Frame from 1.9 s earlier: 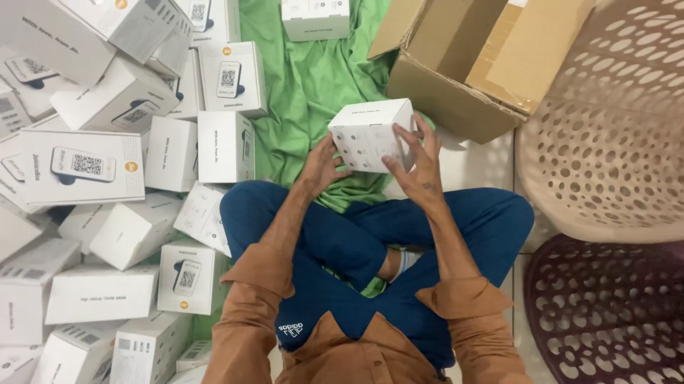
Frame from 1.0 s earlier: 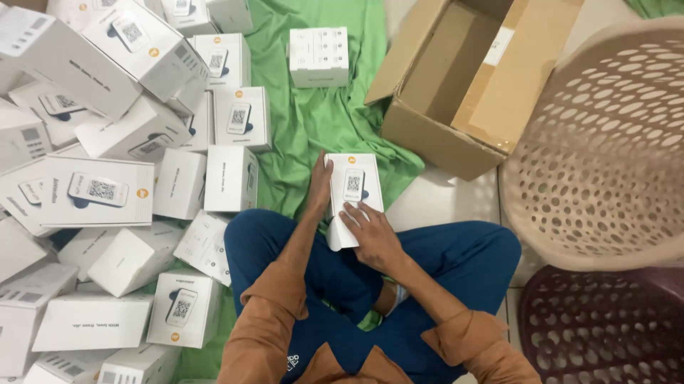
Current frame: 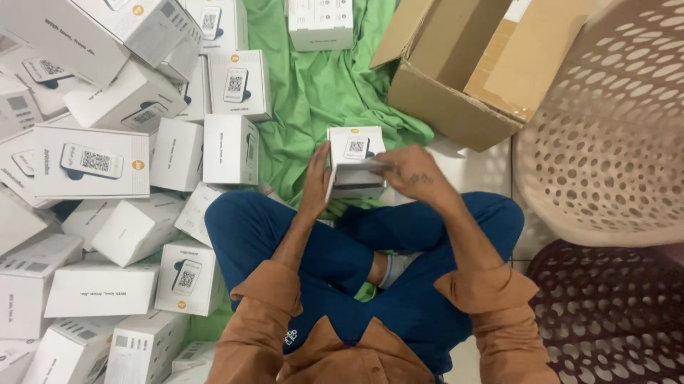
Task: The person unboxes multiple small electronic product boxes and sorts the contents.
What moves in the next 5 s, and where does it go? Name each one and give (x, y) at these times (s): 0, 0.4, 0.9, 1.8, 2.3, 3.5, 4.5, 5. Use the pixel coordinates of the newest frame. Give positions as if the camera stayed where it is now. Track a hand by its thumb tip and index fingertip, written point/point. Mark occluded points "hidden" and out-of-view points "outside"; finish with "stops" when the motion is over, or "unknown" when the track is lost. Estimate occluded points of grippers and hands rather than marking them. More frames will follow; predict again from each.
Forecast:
white Jio product box: (356, 162) (353, 150) (347, 146) (344, 155) (350, 157) stops
folded white cardboard insert: hidden (352, 139) (342, 147) (340, 156) (357, 152) (579, 320) (677, 299) (677, 299)
white cardboard tray insert: hidden hidden hidden hidden hidden (381, 166) (474, 157) outside
left hand: (329, 170)/(328, 144) (338, 168)/(320, 142) (321, 174)/(313, 140) (323, 176)/(320, 144) (336, 148)/(333, 121) (351, 149)/(348, 148) (443, 177)/(465, 163) (358, 180)/(358, 160)
right hand: (381, 172)/(375, 160) (361, 85)/(368, 73) (344, 174)/(341, 136) (363, 166)/(343, 140) (355, 174)/(369, 121) (595, 352)/(616, 344) (485, 196)/(487, 166) (531, 149)/(553, 135)

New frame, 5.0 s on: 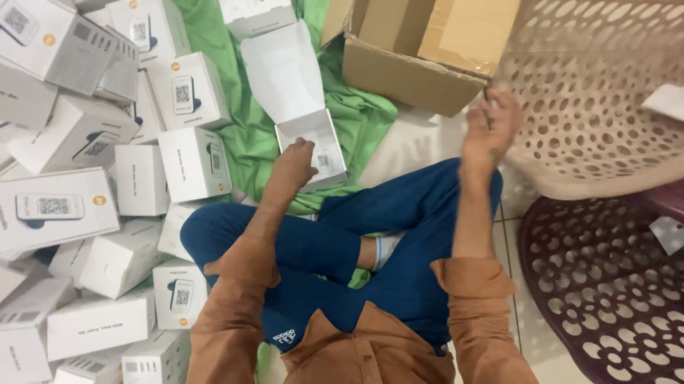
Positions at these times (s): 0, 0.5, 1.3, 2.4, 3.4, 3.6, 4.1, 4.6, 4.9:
white paper leaflets: (320, 160) (299, 152) (382, 4) stops
small clear plastic packet: hidden hidden (318, 145) (397, 15) (400, 2) stops
left hand: (315, 172)/(311, 152) (305, 161)/(301, 148) (206, 80)/(209, 82) (372, 14)/outside (270, 142)/(265, 117) (279, 166)/(281, 142) (249, 146)/(260, 134) (273, 180)/(269, 143) (275, 168)/(266, 124)
right hand: (473, 109)/(490, 92) (305, 151)/(296, 131) (342, 59)/(343, 54) (393, 11)/(398, 1) (325, 135)/(325, 91) (348, 156)/(327, 139) (335, 161)/(318, 130) (329, 188)/(312, 138) (330, 167)/(313, 123)

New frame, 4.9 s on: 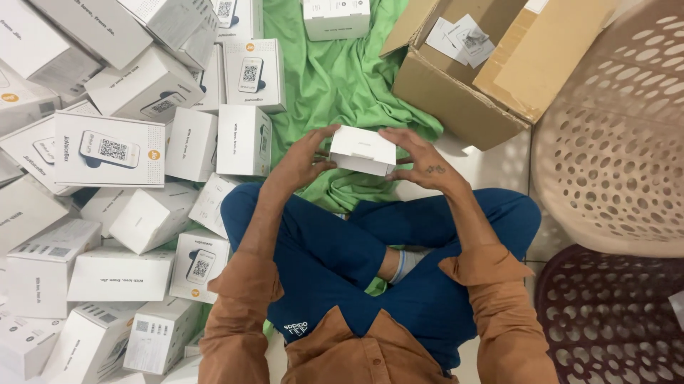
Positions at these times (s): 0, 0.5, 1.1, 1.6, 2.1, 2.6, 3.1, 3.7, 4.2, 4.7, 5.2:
white Jio product box: (363, 150) (354, 129) outside outside stops
white Jio product box: (337, 17) (337, 17) (337, 17) outside (379, 111) (374, 154) (363, 136) (365, 127) (365, 127) (369, 141) (372, 141)
left hand: (336, 169)/(339, 125) (335, 135)/(324, 110) outside outside (326, 97)/(345, 95) (358, 154)/(348, 142) (356, 170)/(359, 174) (345, 160)/(350, 161) (331, 154)/(326, 129) (348, 162)/(338, 138) (351, 170)/(343, 158)
right hand: (389, 180)/(381, 134) (368, 140)/(383, 109) outside outside (382, 137)/(398, 90) (389, 172)/(406, 141) (372, 172)/(353, 137) (371, 159)/(357, 147) (363, 170)/(363, 166) (402, 145)/(392, 148) (400, 157)/(382, 136)

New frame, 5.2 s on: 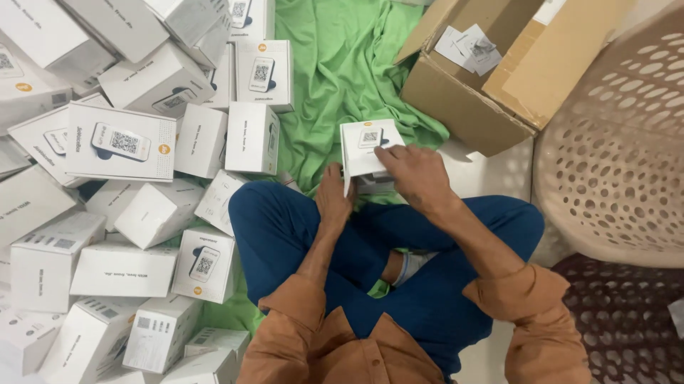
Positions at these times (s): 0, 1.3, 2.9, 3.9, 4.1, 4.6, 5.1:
white Jio product box: (372, 156) (372, 155) (364, 154) hidden hidden (346, 5) (346, 5)
white Jio product box: (263, 74) (263, 74) (263, 74) (263, 74) (245, 72) (285, 86) (326, 125)
left hand: (350, 183)/(342, 171) (326, 120)/(323, 98) (336, 169)/(334, 140) (285, 4)/(275, 5) (243, 58)/(224, 54) (277, 95)/(266, 75) (313, 109)/(288, 87)
right hand: (396, 170)/(379, 150) (399, 86)/(381, 104) (391, 171)/(386, 140) (347, 13)/(346, 6) (309, 28)/(312, 10) (304, 102)/(317, 64) (329, 156)/(354, 127)

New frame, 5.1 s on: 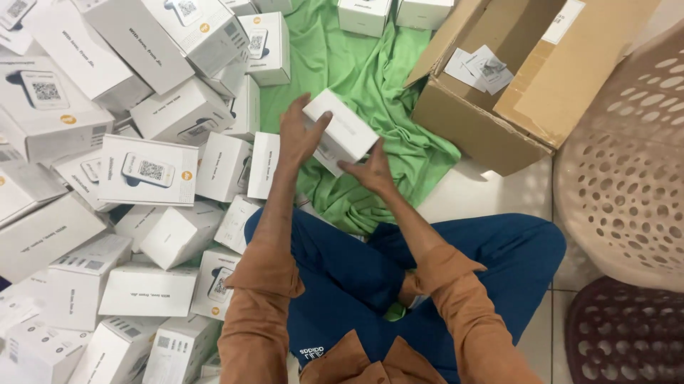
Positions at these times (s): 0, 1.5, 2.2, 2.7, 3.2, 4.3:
white Jio product box: (340, 132) (375, 183) (375, 172) (352, 169) (361, 156) (369, 170)
left hand: (328, 117)/(303, 93) (346, 203)/(346, 193) (360, 180)/(334, 156) (316, 183)/(312, 173) (330, 147)/(342, 149) (335, 163)/(333, 151)
right hand: (342, 164)/(368, 135) (408, 164)/(407, 154) (410, 172)/(404, 154) (391, 192)/(390, 157) (393, 172)/(395, 149) (367, 208)/(381, 162)

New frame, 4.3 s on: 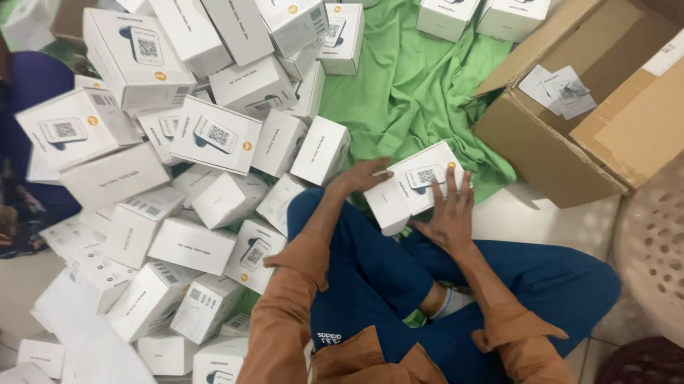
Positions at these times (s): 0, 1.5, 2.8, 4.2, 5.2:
white Jio product box: (419, 183) (433, 169) hidden hidden hidden
white Jio product box: (321, 150) (321, 150) (353, 160) (423, 172) (455, 195)
left hand: (385, 171)/(385, 158) (409, 176)/(406, 135) (321, 171)/(315, 139) (413, 161)/(395, 138) (430, 247)/(445, 185)
right hand: (409, 221)/(434, 178) (435, 209)/(452, 163) (395, 155)/(391, 122) (456, 197)/(455, 194) (434, 212)/(442, 188)

